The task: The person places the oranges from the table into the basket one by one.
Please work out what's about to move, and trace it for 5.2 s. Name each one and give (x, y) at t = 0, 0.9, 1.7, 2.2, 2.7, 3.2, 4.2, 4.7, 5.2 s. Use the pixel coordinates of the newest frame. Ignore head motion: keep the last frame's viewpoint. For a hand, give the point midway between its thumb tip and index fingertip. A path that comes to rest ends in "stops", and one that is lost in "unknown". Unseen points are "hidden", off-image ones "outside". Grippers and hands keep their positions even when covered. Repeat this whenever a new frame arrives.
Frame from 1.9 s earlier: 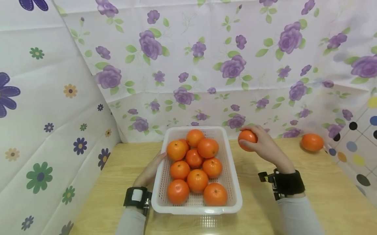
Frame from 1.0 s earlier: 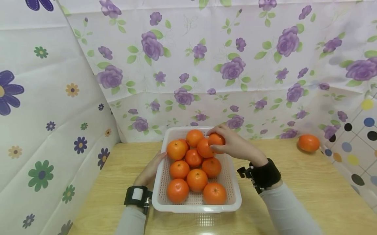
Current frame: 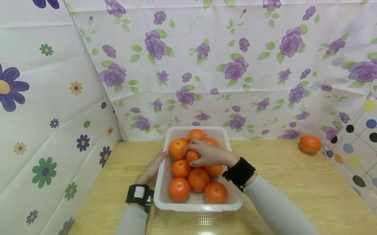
right hand: (185, 158) (184, 163) (184, 162) (182, 161) (182, 155) (187, 141) (236, 118) (257, 116) (279, 113)

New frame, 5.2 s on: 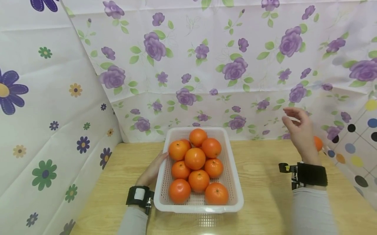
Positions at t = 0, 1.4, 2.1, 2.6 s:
right hand: (279, 113) (303, 124) (304, 128) (302, 129)

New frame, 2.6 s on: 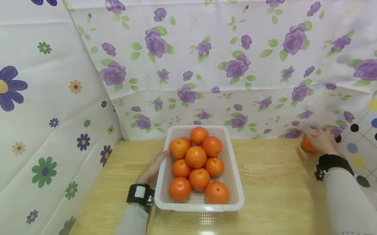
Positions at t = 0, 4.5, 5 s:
large reddish orange: (312, 143) (275, 124) (267, 125)
right hand: (304, 128) (266, 116) (256, 118)

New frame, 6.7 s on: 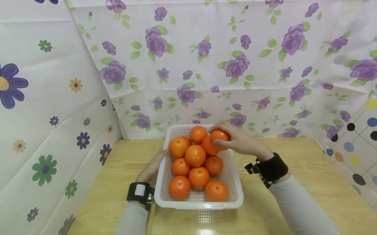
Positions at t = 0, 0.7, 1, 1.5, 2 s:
large reddish orange: (220, 140) (211, 161) (211, 168) (213, 171) hidden
right hand: (209, 137) (199, 163) (200, 170) (202, 174) unknown

